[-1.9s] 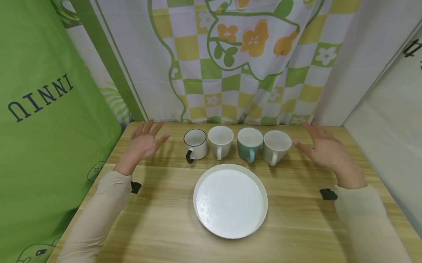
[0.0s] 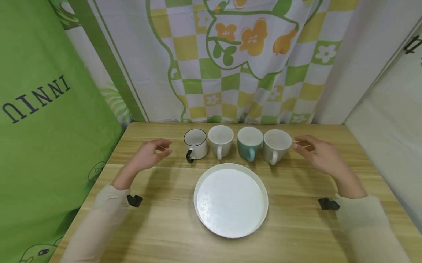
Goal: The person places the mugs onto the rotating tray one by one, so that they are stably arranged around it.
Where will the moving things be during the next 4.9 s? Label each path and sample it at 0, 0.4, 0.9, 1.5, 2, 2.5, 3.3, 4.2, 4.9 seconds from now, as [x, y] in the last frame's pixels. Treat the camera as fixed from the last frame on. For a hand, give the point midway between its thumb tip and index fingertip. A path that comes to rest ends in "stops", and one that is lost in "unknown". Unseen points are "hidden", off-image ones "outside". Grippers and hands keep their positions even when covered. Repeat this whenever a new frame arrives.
left hand: [175, 147] [178, 152] [181, 157] [187, 164] [191, 168] [193, 172] [199, 180] stops
right hand: [296, 141] [296, 143] [295, 146] [292, 151] [288, 155] [285, 155] [281, 156] [278, 159] [282, 156]

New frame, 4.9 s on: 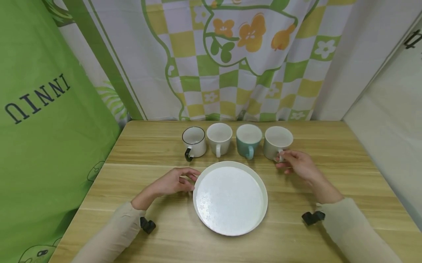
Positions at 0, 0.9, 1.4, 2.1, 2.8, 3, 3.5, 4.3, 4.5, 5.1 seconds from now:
white ceramic mug: [278, 142] [277, 141] [278, 142] [280, 142] [273, 146] [269, 148] [256, 154] [231, 166] [225, 169] [216, 171]
right hand: [281, 154] [282, 154] [283, 155] [289, 158] [286, 164] [284, 167] [273, 173] [248, 182] [243, 184] [233, 185]

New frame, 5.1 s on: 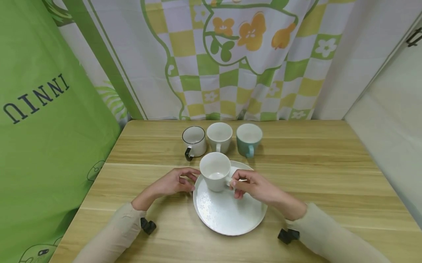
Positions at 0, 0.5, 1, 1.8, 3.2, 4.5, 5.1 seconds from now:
right hand: [233, 185] [231, 186] [231, 186] [234, 172] [237, 162] [250, 153] [258, 150]

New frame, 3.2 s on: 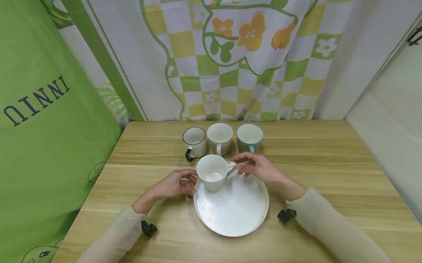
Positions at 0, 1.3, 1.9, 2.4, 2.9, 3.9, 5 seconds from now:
right hand: [238, 163] [250, 154] [259, 150] [258, 152] [256, 153] [259, 151] [258, 151]

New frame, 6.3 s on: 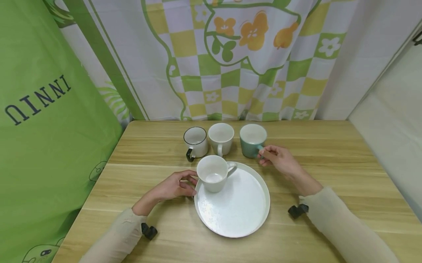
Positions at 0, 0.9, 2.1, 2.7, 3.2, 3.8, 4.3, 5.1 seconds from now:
teal mug with white interior: [253, 140] [255, 141] [255, 158] [251, 169] [249, 173] [247, 174] stops
right hand: [261, 153] [266, 157] [274, 177] [273, 186] [272, 189] [270, 188] [269, 185] [269, 174]

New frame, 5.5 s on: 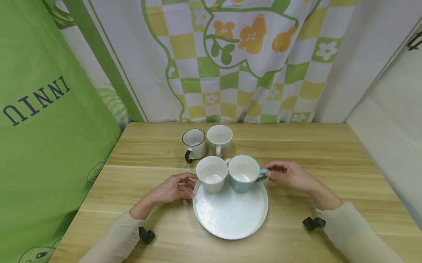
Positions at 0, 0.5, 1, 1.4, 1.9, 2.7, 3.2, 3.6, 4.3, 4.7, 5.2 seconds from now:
left hand: [200, 186] [200, 187] [200, 186] [199, 185] [195, 177] [187, 165] [185, 160] [187, 157] [191, 155] stops
right hand: [266, 171] [266, 171] [267, 172] [267, 173] [268, 175] [271, 182] [269, 191] stops

